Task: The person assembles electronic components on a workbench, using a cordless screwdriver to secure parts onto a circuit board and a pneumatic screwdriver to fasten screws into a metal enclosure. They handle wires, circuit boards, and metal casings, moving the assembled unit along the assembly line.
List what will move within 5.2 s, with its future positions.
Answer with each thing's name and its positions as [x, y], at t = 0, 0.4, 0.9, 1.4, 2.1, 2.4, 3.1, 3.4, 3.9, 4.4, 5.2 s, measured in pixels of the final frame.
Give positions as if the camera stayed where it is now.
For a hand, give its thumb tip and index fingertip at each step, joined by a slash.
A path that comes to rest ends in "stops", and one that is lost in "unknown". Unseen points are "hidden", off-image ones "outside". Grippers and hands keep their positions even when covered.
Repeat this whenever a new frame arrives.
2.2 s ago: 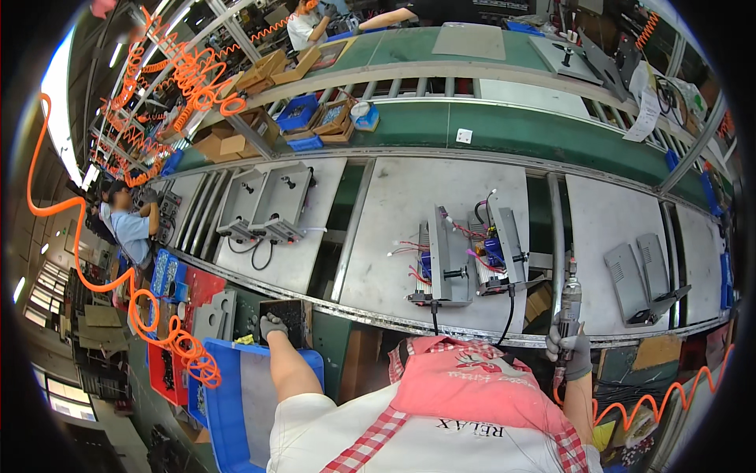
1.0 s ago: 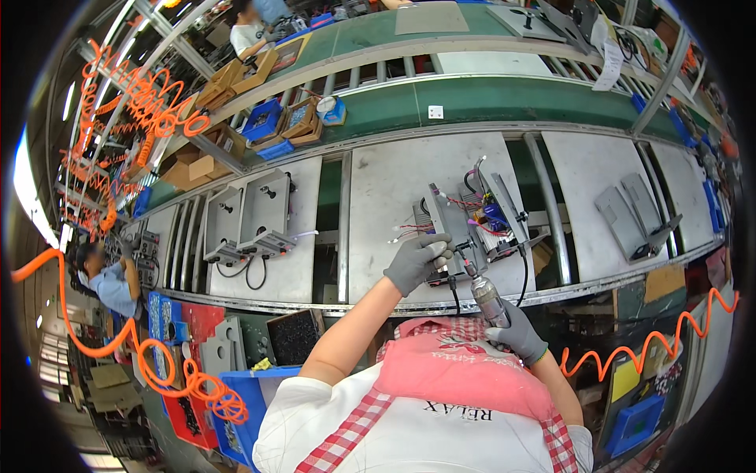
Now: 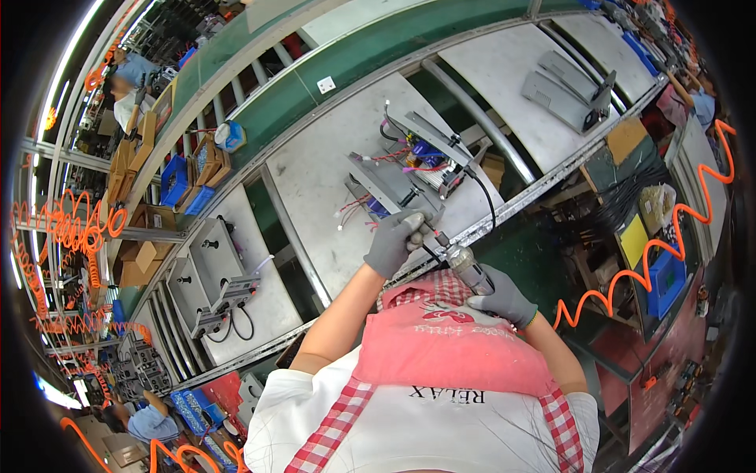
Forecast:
silver pneumatic screwdriver: [468, 268] [470, 280] [467, 269] [455, 262] [449, 264] [463, 265] [447, 275] [448, 274] [451, 278] [454, 283] [460, 270]
left hand: [418, 215]/[429, 217] [427, 230]/[436, 231] [376, 190]/[370, 204] [377, 182]/[377, 197] [385, 181]/[383, 194] [352, 198]/[359, 192] [394, 219]/[404, 221] [394, 217]/[409, 225] [405, 228]/[417, 238] [413, 230]/[423, 242] [420, 226]/[419, 219]
right hand: [470, 300]/[469, 276] [479, 312]/[463, 287] [464, 285]/[474, 281] [450, 277]/[462, 274] [446, 278]/[456, 276] [464, 287]/[474, 278] [453, 302]/[455, 288] [454, 302]/[456, 288] [460, 307]/[455, 283] [465, 306]/[453, 285] [458, 290]/[468, 284]

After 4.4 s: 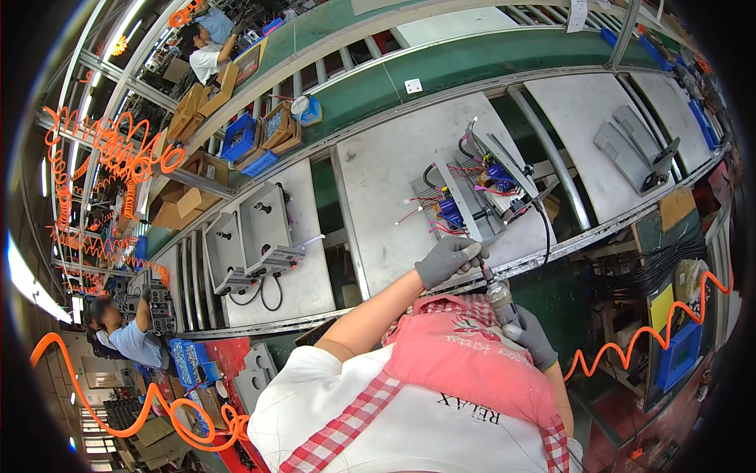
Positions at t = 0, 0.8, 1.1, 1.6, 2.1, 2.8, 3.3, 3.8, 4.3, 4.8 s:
silver pneumatic screwdriver: [503, 305] [506, 296] [505, 292] [502, 288] [518, 295] [547, 262] [561, 252] [579, 243] [553, 248] [549, 245]
left hand: [479, 245]/[483, 259] [482, 244]/[482, 237] [476, 245]/[479, 236] [478, 245]/[475, 241] [469, 221]/[479, 218] [500, 209]/[507, 217] [524, 201]/[524, 212] [521, 193]/[516, 198] [495, 163]/[485, 178] [501, 161]/[490, 177]
right hand: [509, 329]/[500, 308] [501, 314]/[509, 311] [499, 311]/[509, 308] [498, 304]/[503, 301] [516, 321]/[522, 314] [551, 287]/[551, 278] [572, 273]/[561, 262] [582, 266]/[580, 254] [553, 263]/[556, 259] [549, 260]/[552, 256]

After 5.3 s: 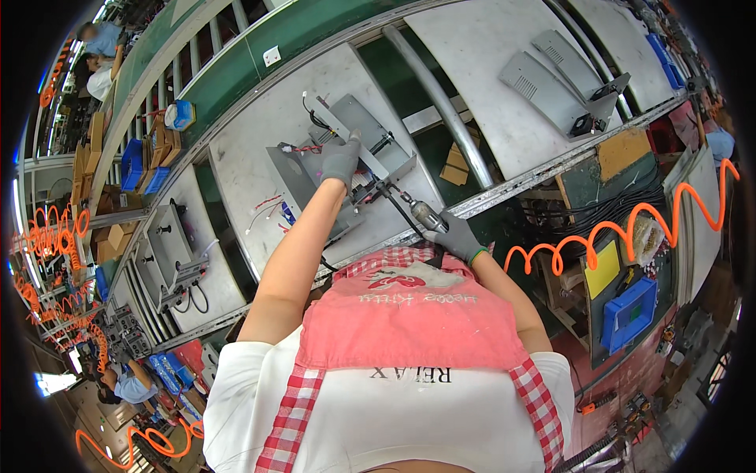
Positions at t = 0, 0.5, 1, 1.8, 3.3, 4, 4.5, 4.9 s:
silver pneumatic screwdriver: [428, 216] [429, 217] [429, 217] [423, 216] [429, 240] [448, 228] [436, 218] [429, 214]
left hand: [357, 130]/[352, 148] [352, 130]/[347, 145] [351, 129]/[346, 145] [354, 131]/[348, 149] [374, 190]/[389, 194] [371, 190]/[376, 164] [373, 186]/[390, 163] [372, 185]/[390, 164]
right hand: [427, 237]/[437, 226] [427, 238]/[438, 227] [426, 237]/[438, 224] [421, 234]/[430, 227] [434, 271]/[434, 246] [447, 250]/[447, 237] [434, 240]/[443, 232] [431, 233]/[436, 229]

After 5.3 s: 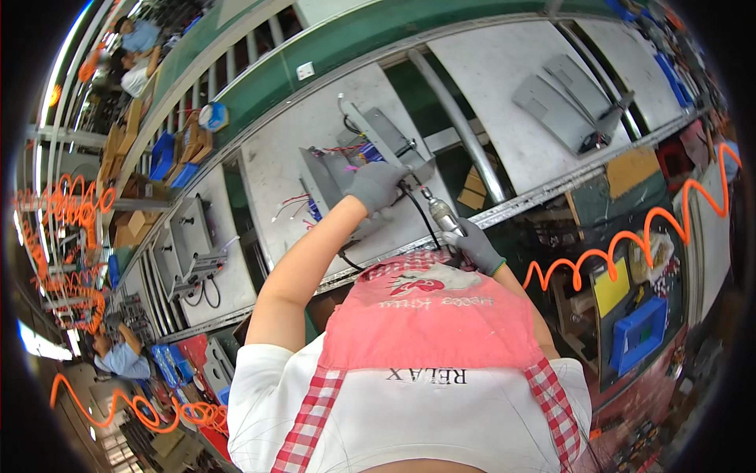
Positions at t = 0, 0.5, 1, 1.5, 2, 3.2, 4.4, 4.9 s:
silver pneumatic screwdriver: [444, 216] [430, 178] [465, 226] [424, 255] [359, 276] [368, 293] [348, 282] [342, 279]
gray metal enclosure with circuit board: [327, 188] [327, 188] [332, 208] [305, 202] [323, 195] stops
gray metal enclosure with circuit board: [383, 144] [340, 119] stops
left hand: [395, 194]/[409, 171] [281, 226]/[282, 231] [323, 233]/[327, 241] [326, 211]/[329, 221] [343, 236]/[352, 230] [340, 250]/[352, 254] [317, 256]/[317, 258] [307, 248]/[312, 251]
right hand: [446, 236]/[449, 232] [428, 182]/[434, 183] [460, 231]/[466, 234] [419, 265]/[427, 263] [358, 298]/[370, 287] [363, 315]/[378, 300] [345, 301]/[359, 286] [340, 301]/[356, 284]

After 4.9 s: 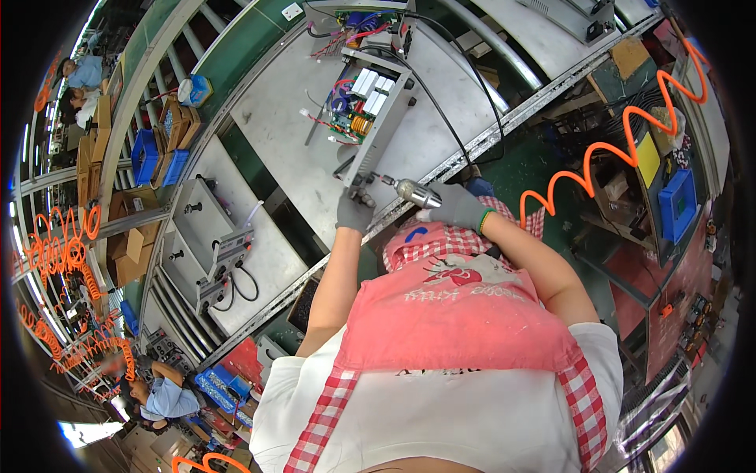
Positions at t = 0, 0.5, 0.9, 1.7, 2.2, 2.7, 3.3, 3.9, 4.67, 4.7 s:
silver pneumatic screwdriver: [417, 194] [433, 198] [435, 194] [457, 162] [452, 138] [444, 143] [456, 138] [397, 162] [561, 121] [559, 122]
gray metal enclosure with circuit board: [364, 110] [359, 112] [359, 112] [359, 112] [364, 104] [362, 107] [361, 101] [261, 129] [265, 155] [265, 155]
left hand: [354, 181]/[359, 184] [363, 179]/[372, 179] [365, 156]/[384, 163] [398, 131]/[410, 142] [379, 92]/[372, 101] [365, 83]/[356, 86] [365, 79]/[357, 84] [298, 120]/[290, 116] [349, 78]/[355, 88] [353, 76]/[359, 86]
right hand: [425, 218]/[432, 197] [439, 224]/[446, 199] [442, 221]/[449, 198] [465, 185]/[469, 172] [456, 157]/[463, 150] [448, 159]/[450, 149] [461, 156]/[465, 153] [409, 179]/[412, 168] [557, 124]/[560, 126] [555, 128]/[558, 130]

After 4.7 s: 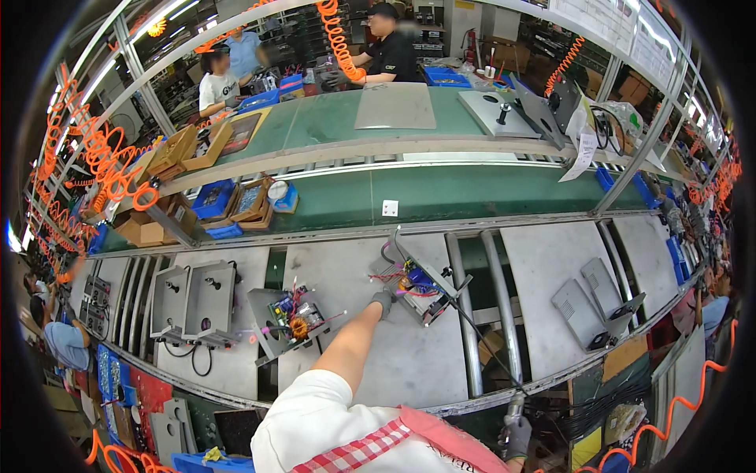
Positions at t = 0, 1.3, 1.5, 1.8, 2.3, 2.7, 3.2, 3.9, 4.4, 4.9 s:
silver pneumatic screwdriver: [514, 415] [423, 414] [412, 420] [403, 426] [396, 430] [395, 427] [407, 409] [403, 394] stops
gray metal enclosure with circuit board: [421, 281] [406, 317] [406, 317] [406, 317] [406, 317] [406, 317] [406, 317] [411, 316] [409, 315] [409, 310]
left hand: [390, 292]/[388, 300] [393, 374]/[399, 374] [386, 374]/[393, 377] [378, 379]/[383, 382] [375, 382]/[382, 385] [374, 383]/[381, 385] [354, 351]/[357, 361] [371, 355]/[371, 357] [370, 359]/[374, 359] [366, 354]/[367, 357]
right hand: [507, 419]/[509, 420] [421, 435]/[430, 422] [410, 441]/[419, 429] [401, 446]/[410, 434] [394, 451]/[403, 438] [393, 447]/[400, 435] [403, 427]/[412, 418] [398, 412]/[408, 404] stops

